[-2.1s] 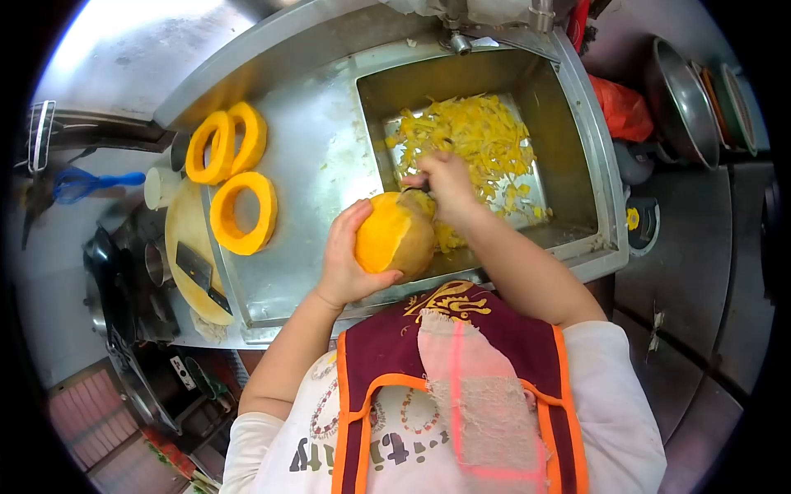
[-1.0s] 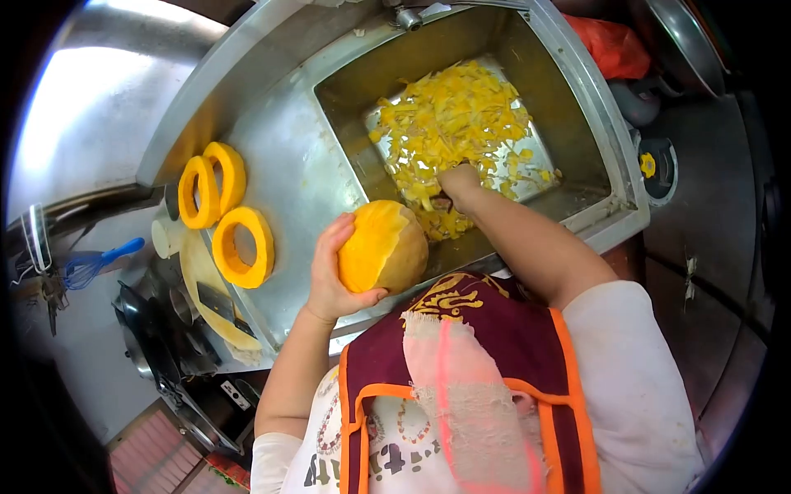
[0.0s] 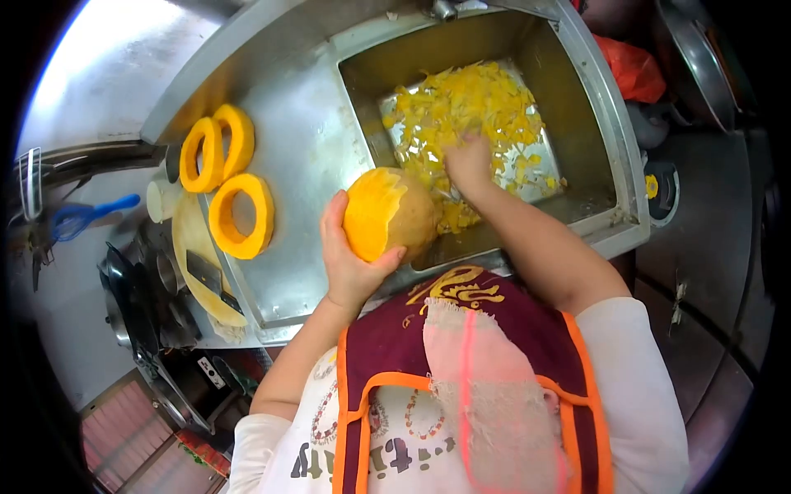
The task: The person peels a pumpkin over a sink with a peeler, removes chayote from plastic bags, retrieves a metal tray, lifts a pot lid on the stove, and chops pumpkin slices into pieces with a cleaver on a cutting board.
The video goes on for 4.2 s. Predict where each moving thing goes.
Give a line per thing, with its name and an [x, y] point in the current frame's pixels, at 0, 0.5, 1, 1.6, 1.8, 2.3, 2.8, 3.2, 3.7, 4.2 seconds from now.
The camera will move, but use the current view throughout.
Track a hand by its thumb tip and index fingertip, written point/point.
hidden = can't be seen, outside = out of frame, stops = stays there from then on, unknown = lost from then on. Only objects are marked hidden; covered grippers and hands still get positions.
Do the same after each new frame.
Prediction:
dome-shaped pumpkin piece: [389, 215] [387, 216] [387, 219] [387, 220] [391, 222] [394, 220] [381, 227] [388, 223] [382, 240] [388, 234]
metal Y-shaped peeler: [460, 161] [428, 155] [405, 176] [409, 174] [478, 173] [462, 163] [442, 165] [455, 170] [401, 192] [402, 187]
left hand: [405, 248]/[342, 195] [391, 262]/[345, 189] [398, 257]/[344, 210] [401, 256]/[357, 196] [402, 256]/[354, 199] [411, 252]/[355, 201] [388, 268]/[350, 204] [399, 261]/[350, 202] [388, 282]/[354, 205] [405, 266]/[359, 211]
right hand: [449, 148]/[460, 140] [437, 141]/[439, 144] [391, 151]/[407, 140] [400, 155]/[415, 139] [465, 145]/[465, 148] [454, 142]/[454, 142] [431, 147]/[434, 150] [451, 153]/[453, 155] [386, 170]/[402, 153] [395, 168]/[406, 152]

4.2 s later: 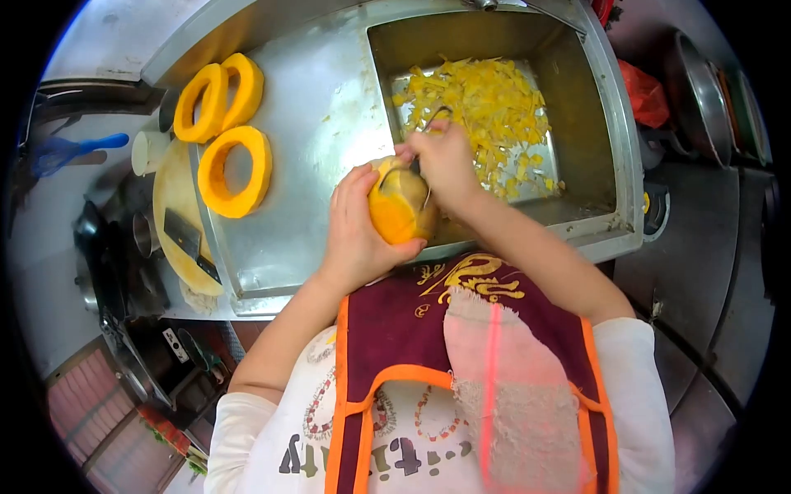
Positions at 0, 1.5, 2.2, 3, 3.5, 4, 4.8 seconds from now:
dome-shaped pumpkin piece: [402, 204] [404, 198] [406, 196] [399, 191] [402, 190] [386, 220] [403, 261]
metal Y-shaped peeler: [417, 161] [438, 153] [448, 158] [463, 157] [473, 158] [432, 179] [427, 166]
left hand: [413, 241]/[376, 174] [410, 231]/[368, 174] [416, 226]/[366, 175] [404, 236]/[372, 164] [403, 234]/[379, 162] [370, 227]/[350, 175] [411, 272]/[376, 227]
right hand: [414, 140]/[425, 127] [438, 136]/[439, 136] [451, 132]/[443, 134] [462, 135]/[463, 137] [470, 131]/[469, 136] [426, 151]/[431, 146] [420, 137]/[426, 133]

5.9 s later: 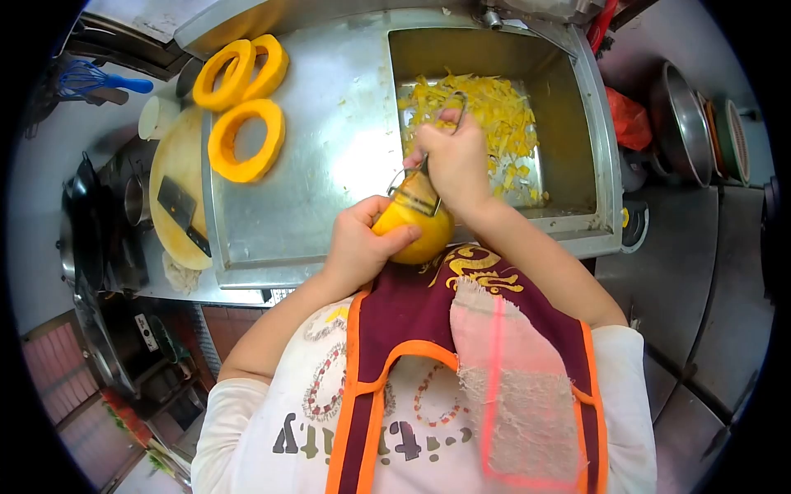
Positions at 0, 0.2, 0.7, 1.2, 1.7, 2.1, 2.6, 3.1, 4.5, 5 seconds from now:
dome-shaped pumpkin piece: [413, 222] [406, 219] [407, 223] [402, 233] [394, 221] [394, 221] [407, 226] [405, 230] [401, 227] [409, 239]
metal Y-shaped peeler: [425, 162] [480, 164] [419, 166] [407, 179] [413, 170] [448, 151] [464, 145] [460, 143] [444, 160] [443, 160]
left hand: [412, 227]/[405, 217] [394, 230]/[389, 221] [398, 229]/[392, 217] [391, 232]/[386, 223] [368, 224]/[372, 210] [369, 230]/[371, 210] [397, 242]/[389, 223] [397, 253]/[385, 228] [357, 188]/[377, 195] [372, 200]/[390, 208]
right hand: [421, 129]/[436, 118] [486, 128]/[491, 128] [419, 132]/[431, 121] [408, 142]/[416, 132] [416, 134]/[421, 125] [441, 123]/[442, 124] [463, 133]/[484, 124] [452, 145]/[460, 142] [438, 136]/[438, 139] [438, 138]/[457, 135]

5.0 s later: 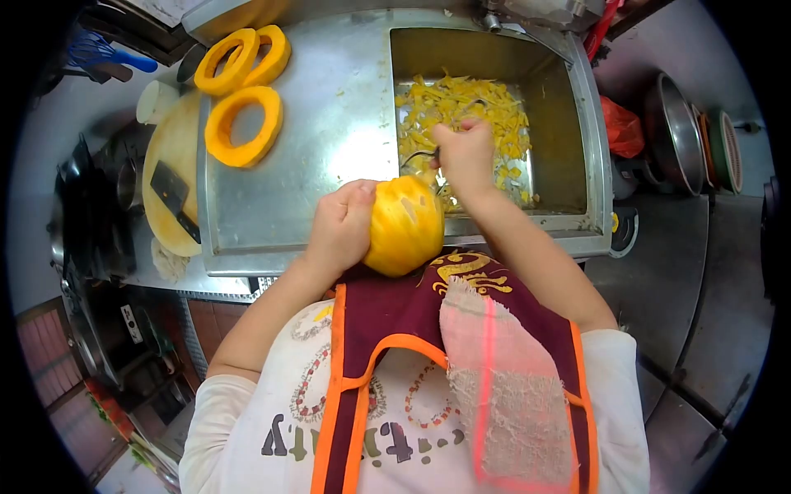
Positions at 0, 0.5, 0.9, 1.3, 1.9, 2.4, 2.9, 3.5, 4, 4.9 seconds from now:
dome-shaped pumpkin piece: [402, 226] [386, 212] [382, 212] [388, 215] [405, 228] [404, 219] [399, 217] [376, 217] stops
metal Y-shaped peeler: [438, 152] [418, 161] [452, 173] [398, 168] [450, 127] [417, 164] [486, 169] [398, 172] [454, 149] [471, 160]
left hand: [367, 185]/[383, 195] [337, 175]/[358, 187] [332, 185]/[352, 186] [375, 222]/[370, 175] [402, 247]/[401, 194] [412, 236]/[392, 201] [395, 230]/[384, 204] [363, 218]/[368, 190] [358, 218]/[366, 194] [370, 237]/[363, 204]
right hand: [434, 129]/[452, 129] [413, 134]/[417, 129] [450, 154]/[449, 157] [381, 144]/[403, 126] [439, 127]/[460, 117] [413, 139]/[429, 133] [488, 134]/[488, 139] [382, 145]/[404, 136] [445, 126]/[452, 128] [461, 135]/[466, 139]

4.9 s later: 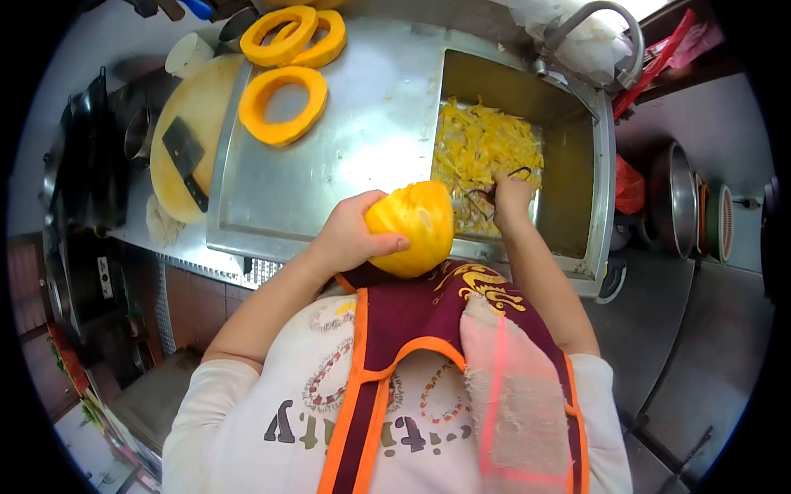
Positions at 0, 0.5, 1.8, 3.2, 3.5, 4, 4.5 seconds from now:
dome-shaped pumpkin piece: [412, 228] [434, 231] [425, 224] [389, 209] [381, 186] [423, 190] [434, 176]
metal Y-shaped peeler: [494, 190] [452, 179] [494, 197] [466, 200] [470, 180] [458, 165] [470, 181]
left hand: [406, 244]/[399, 210] [436, 255]/[417, 225] [418, 237]/[402, 218] [357, 196]/[372, 179] [338, 162]/[362, 162] [415, 218]/[415, 147] [430, 205]/[422, 142]
right hand: [491, 165]/[494, 170] [461, 152]/[477, 149] [502, 176]/[497, 182] [471, 171]/[475, 172] [473, 160]/[472, 163] [467, 140]/[475, 142] [477, 161]/[474, 162]

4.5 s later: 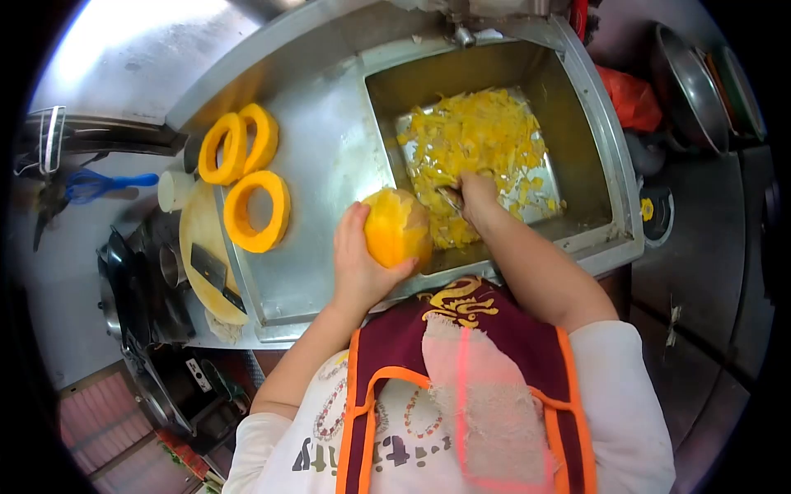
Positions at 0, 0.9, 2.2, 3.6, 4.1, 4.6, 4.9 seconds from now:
dome-shaped pumpkin piece: [395, 230] [402, 216] [399, 218] [398, 206] [405, 221] [402, 225] [397, 228]
metal Y-shaped peeler: [460, 191] [456, 189] [423, 191] [448, 167] [453, 171] [461, 185] [426, 191]
left hand: [406, 256]/[366, 206] [408, 245]/[371, 192] [414, 250]/[371, 202] [414, 235]/[362, 195] [411, 263]/[379, 207] [408, 266]/[377, 207] [372, 224]/[364, 197]
right hand: [455, 170]/[457, 169] [454, 170]/[455, 174] [419, 173]/[417, 180] [441, 172]/[444, 174] [449, 175]/[451, 179] [453, 158]/[463, 159] [424, 172]/[428, 176]

